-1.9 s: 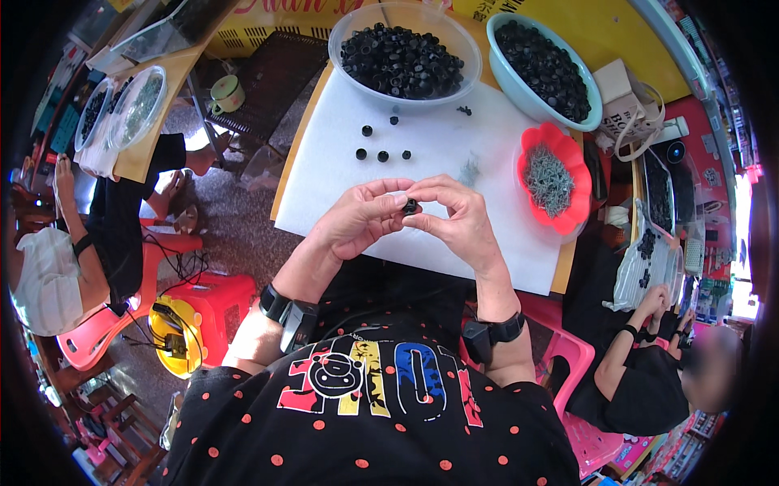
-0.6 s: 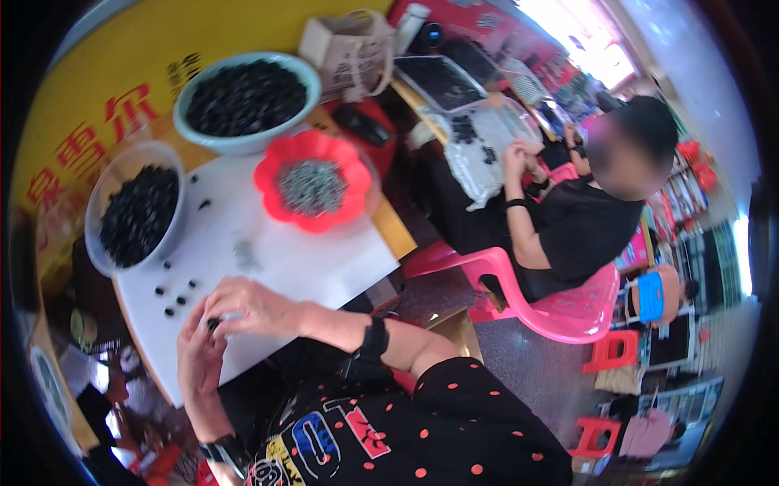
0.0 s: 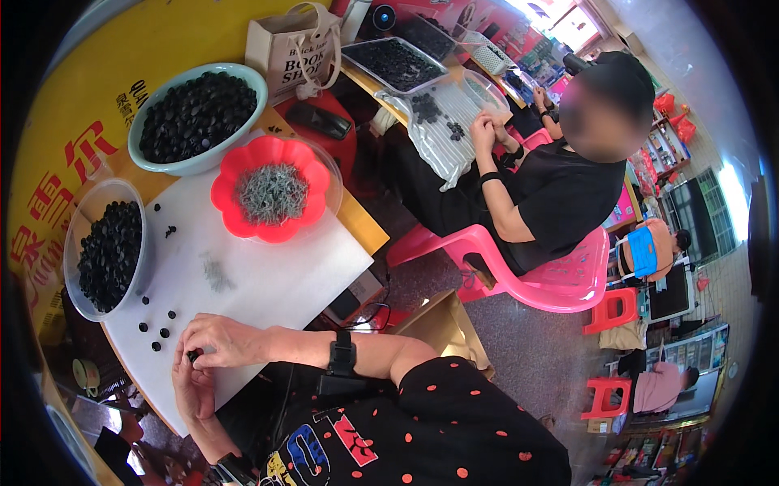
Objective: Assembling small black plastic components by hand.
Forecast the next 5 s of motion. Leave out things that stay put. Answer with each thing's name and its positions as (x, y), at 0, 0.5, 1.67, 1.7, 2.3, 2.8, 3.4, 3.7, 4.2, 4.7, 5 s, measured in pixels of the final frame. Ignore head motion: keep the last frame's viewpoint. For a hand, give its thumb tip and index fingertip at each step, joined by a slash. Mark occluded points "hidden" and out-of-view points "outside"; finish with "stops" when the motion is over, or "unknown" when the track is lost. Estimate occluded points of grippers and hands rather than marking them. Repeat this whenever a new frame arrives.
black plastic cap assembly: (195, 355) (195, 356) (206, 338) (206, 338) (199, 347) (201, 344) (189, 348) (202, 337) (202, 318) (191, 240) hidden
left hand: (185, 355)/(185, 331) (191, 358)/(185, 332) (204, 347)/(200, 331) (203, 345)/(200, 330) (193, 353)/(193, 341) (196, 349)/(196, 337) (186, 352)/(183, 338) (198, 345)/(193, 326) (197, 331)/(197, 315) (199, 347)/(197, 348) (164, 357)/(170, 368)
right hand: (201, 366)/(192, 355) (204, 369)/(193, 355) (211, 340)/(204, 330) (211, 340)/(204, 329) (207, 343)/(201, 335) (209, 347)/(199, 336) (199, 349)/(191, 338) (208, 344)/(200, 332) (206, 318)/(201, 314) (193, 242)/(185, 226) (180, 106)/(181, 99)

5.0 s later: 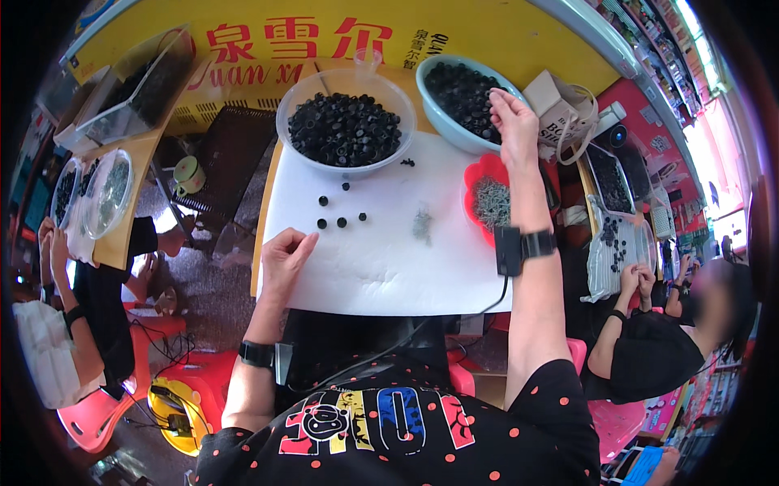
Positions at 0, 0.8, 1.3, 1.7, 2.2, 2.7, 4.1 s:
small black plastic insert: (363, 216) (360, 222) (431, 253) (464, 252) (461, 254) (451, 255) hidden
left hand: (314, 236)/(307, 248) (320, 240)/(314, 242) (375, 205)/(379, 199) (415, 198)/(418, 194) (405, 204)/(406, 200) (395, 209)/(401, 203) (380, 226)/(380, 226)
right hand: (492, 95)/(490, 89) (363, 230)/(359, 217) (426, 258)/(426, 240) (456, 255)/(460, 246) (452, 257)/(456, 247) (445, 258)/(447, 248) (414, 226)/(416, 218)

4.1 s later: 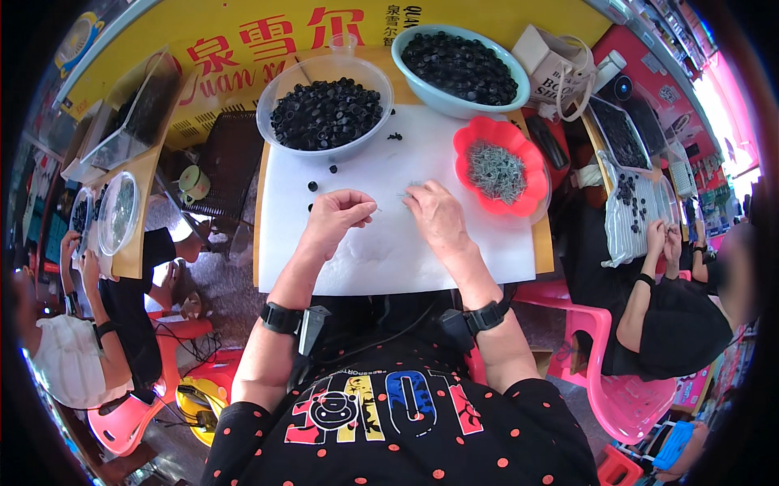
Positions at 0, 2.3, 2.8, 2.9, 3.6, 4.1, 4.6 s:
round black plastic cap: (313, 186) (313, 186) (313, 186) (313, 186) (314, 187) (382, 217) (388, 224)
left hand: (371, 203)/(371, 203) (386, 217)/(390, 220) (379, 221)/(386, 223) (383, 222)/(391, 222) (315, 190)/(308, 180) (368, 215)/(379, 203) (376, 223)/(385, 211)
right hand: (408, 199)/(409, 191) (402, 229)/(405, 216) (397, 233)/(399, 216) (398, 233)/(399, 218) (400, 228)/(405, 217) (407, 228)/(415, 215) (400, 236)/(410, 221)

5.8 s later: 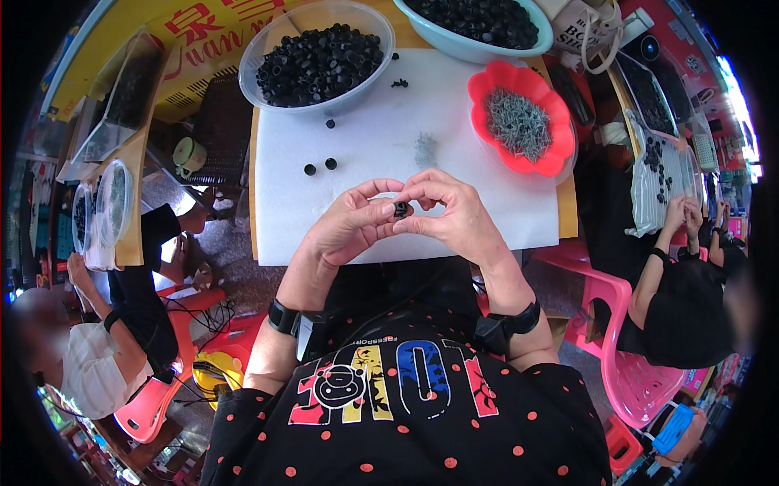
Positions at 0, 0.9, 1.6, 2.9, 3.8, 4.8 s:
round black plastic cap: (402, 209) (400, 209) (434, 179) hidden hidden hidden
small black plastic insert: (330, 124) (330, 124) (330, 124) (330, 124) (425, 164) (475, 183)
left hand: (390, 204)/(398, 183) (388, 203)/(395, 185) (319, 166)/(341, 162) (283, 164)/(289, 158) (338, 156)/(335, 149) (396, 145)/(395, 139)
right hand: (399, 227)/(399, 200) (397, 222)/(396, 199) (427, 191)/(430, 177) (394, 85)/(388, 77) (423, 172)/(416, 155) (471, 190)/(469, 170)

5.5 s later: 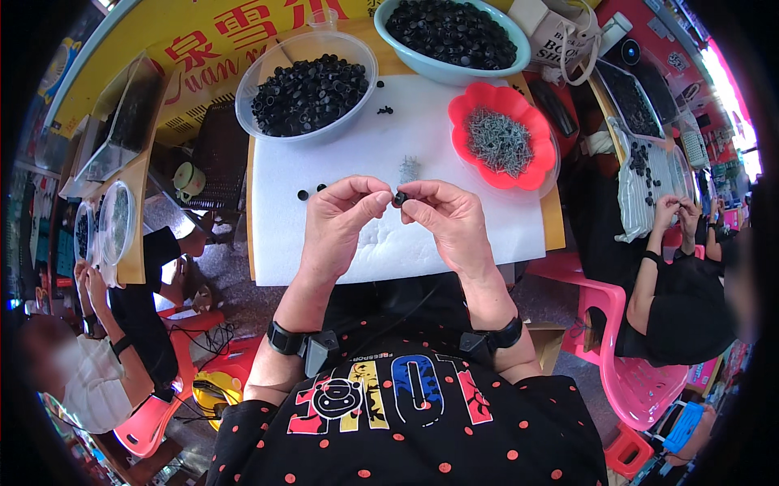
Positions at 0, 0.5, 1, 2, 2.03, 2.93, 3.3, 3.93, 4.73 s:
small black plastic insert: (400, 198) (398, 197) (396, 198) (377, 201) (377, 201) (379, 204) (372, 208) (370, 214) hidden
round black plastic cap: (303, 194) (303, 194) (303, 194) (302, 191) (304, 191) (355, 206) (356, 206) (365, 211) (371, 221)
left hand: (383, 194)/(386, 190) (386, 196)/(389, 194) (375, 191)/(382, 194) (308, 198)/(300, 187) (308, 197)/(301, 186) (346, 208)/(352, 195) (347, 213)/(354, 192) (354, 215)/(364, 200) (359, 212)/(369, 204)
right hand: (408, 206)/(399, 188) (399, 209)/(397, 191) (399, 204)/(398, 187) (381, 210)/(380, 194) (381, 210)/(380, 194) (382, 213)/(385, 197) (379, 216)/(378, 199) (373, 221)/(376, 205) (372, 237)/(367, 214)

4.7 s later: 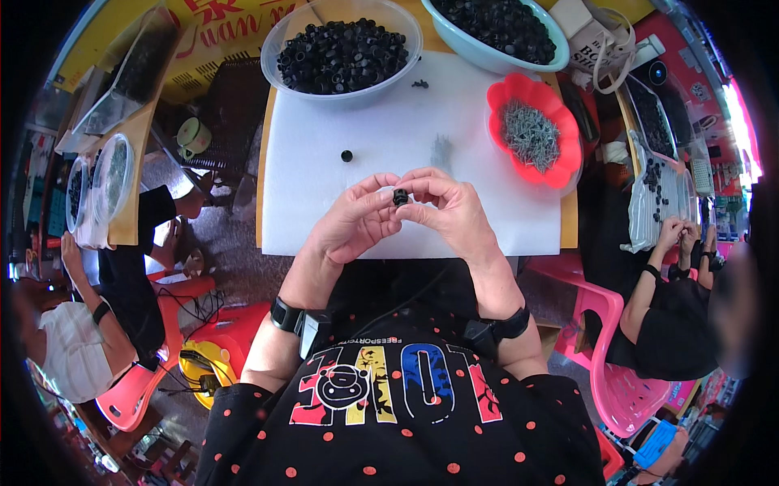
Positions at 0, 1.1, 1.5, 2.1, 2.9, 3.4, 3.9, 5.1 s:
round black plastic cap: (400, 197) (403, 203) (412, 184) (459, 52) hidden hidden hidden hidden
left hand: (388, 186)/(397, 179) (391, 193)/(399, 182) (365, 164)/(380, 164) (306, 156)/(309, 153) (320, 155)/(321, 150) unknown
right hand: (398, 214)/(394, 189) (396, 212)/(396, 193) (406, 198)/(405, 181) (462, 64)/(461, 54) (395, 50)/(391, 46) (368, 63)/(360, 54) (360, 78)/(352, 71) (368, 28)/(364, 19)

